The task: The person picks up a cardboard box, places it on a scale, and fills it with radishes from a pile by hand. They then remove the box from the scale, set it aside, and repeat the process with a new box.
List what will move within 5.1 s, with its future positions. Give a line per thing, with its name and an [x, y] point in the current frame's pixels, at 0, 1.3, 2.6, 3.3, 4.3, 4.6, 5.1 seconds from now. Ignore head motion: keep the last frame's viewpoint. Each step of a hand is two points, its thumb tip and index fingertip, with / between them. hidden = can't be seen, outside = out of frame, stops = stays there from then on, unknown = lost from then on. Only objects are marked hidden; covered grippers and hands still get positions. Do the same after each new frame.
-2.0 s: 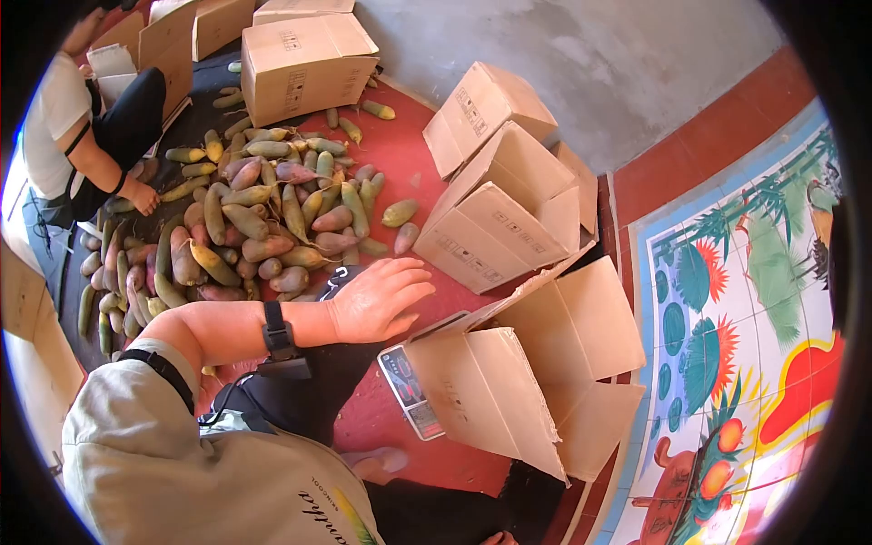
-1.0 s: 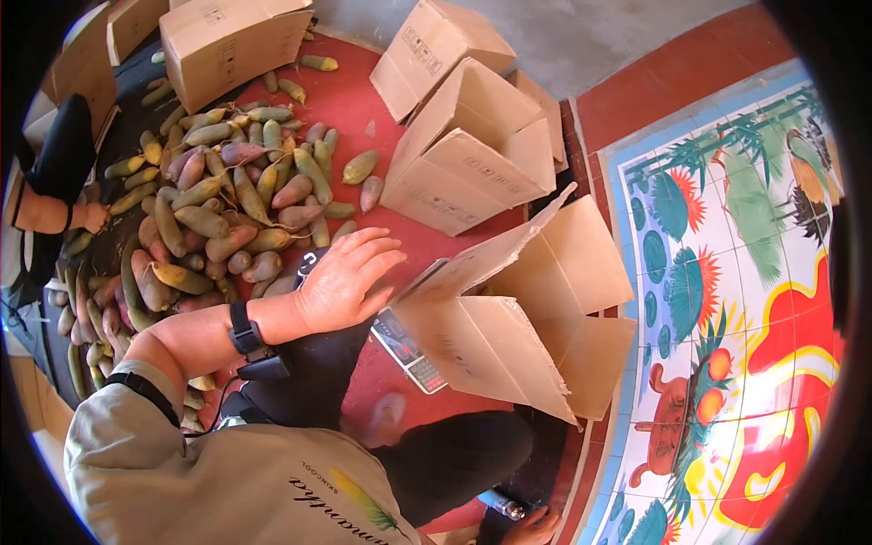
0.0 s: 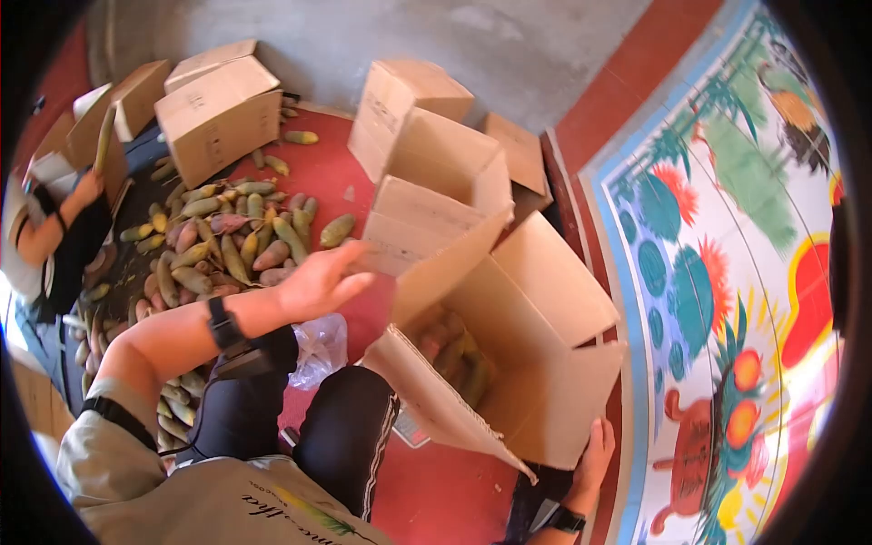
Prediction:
open cardboard box holding radishes: [484, 347] [486, 412] outside outside outside stops
left hand: [366, 281]/[373, 251] [444, 341]/[431, 338] [419, 345]/[422, 343] [413, 354]/[410, 353] [398, 350]/[393, 348] [397, 350]/[392, 347] [389, 353]/[386, 348]
right hand: [599, 421]/[589, 417] [556, 498]/[552, 496] outside outside outside outside outside

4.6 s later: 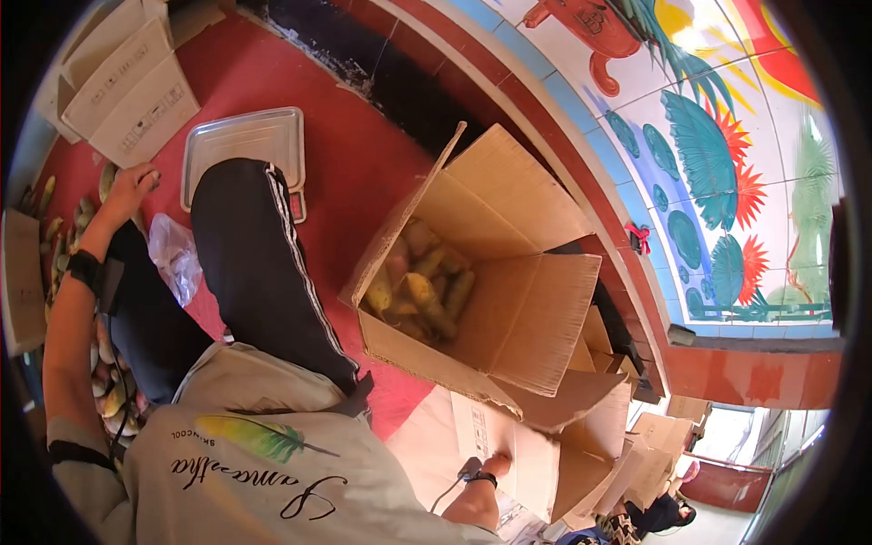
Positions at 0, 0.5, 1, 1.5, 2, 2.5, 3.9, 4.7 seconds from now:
open cardboard box holding radishes: [463, 279] [463, 279] [456, 269] [461, 275] [471, 300] [525, 303] hidden hidden
open brown cardboard box: [538, 450] [503, 456] [503, 456] [503, 456] [503, 456] hidden hidden hidden
left hand: [152, 174]/[153, 179] [142, 184]/[143, 185] [109, 219]/[113, 213] [98, 229]/[101, 223] [114, 220]/[116, 214] [135, 223]/[134, 218] [131, 233]/[126, 229] [126, 240]/[121, 236]
right hand: [499, 450]/[499, 449] [433, 386]/[432, 385] [336, 310]/[334, 307] [329, 276]/[337, 265] [384, 318]/[390, 308] [455, 348]/[456, 350] [224, 155]/[222, 141] [217, 157]/[218, 141]

